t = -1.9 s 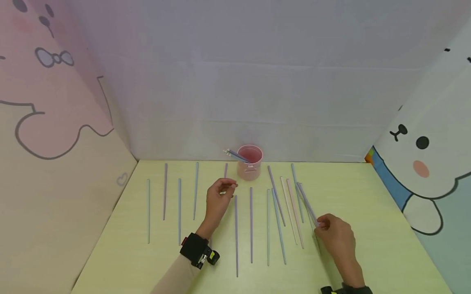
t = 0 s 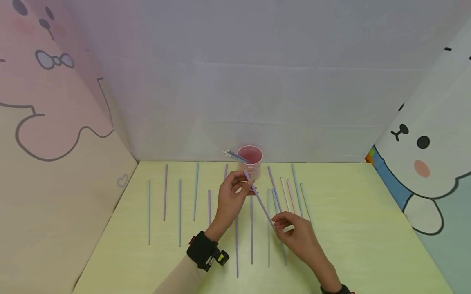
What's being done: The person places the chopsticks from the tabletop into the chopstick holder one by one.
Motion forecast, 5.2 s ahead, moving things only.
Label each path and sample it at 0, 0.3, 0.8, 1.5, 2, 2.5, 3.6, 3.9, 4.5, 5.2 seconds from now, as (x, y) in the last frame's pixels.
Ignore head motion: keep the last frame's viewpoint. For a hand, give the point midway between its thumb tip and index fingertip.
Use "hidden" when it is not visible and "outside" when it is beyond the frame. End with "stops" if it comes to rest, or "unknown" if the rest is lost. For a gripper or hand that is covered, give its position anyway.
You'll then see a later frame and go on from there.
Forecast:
purple chopstick: (261, 201) (253, 183) (234, 155) (225, 147) (234, 154) (240, 158) (240, 158) (240, 158) (240, 158) hidden
pale green chopstick: (309, 216) (309, 216) (309, 216) (309, 216) (309, 216) (309, 216) (311, 211) (311, 211) (311, 208) (274, 209)
left hand: (250, 179) (238, 160) (214, 137) (209, 135) (221, 146) (231, 154) (232, 182) (244, 192) (260, 206) (261, 204)
right hand: (274, 225) (282, 224) (296, 222) (314, 219) (314, 219) (314, 217) (310, 217) (313, 220) (315, 223) (280, 229)

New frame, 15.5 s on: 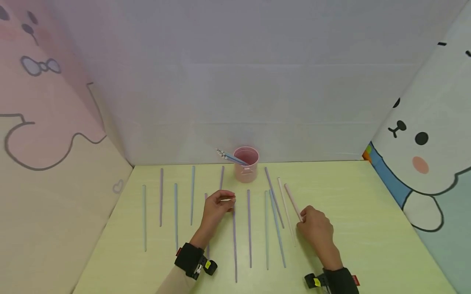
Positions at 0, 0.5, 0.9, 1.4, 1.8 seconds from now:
pink chopstick: (296, 207) (275, 203) (257, 204) (251, 205) (251, 203)
left hand: (233, 198) (243, 200) (245, 196) (242, 191) (242, 187)
right hand: (302, 220) (284, 220) (268, 222) (260, 223) (261, 224)

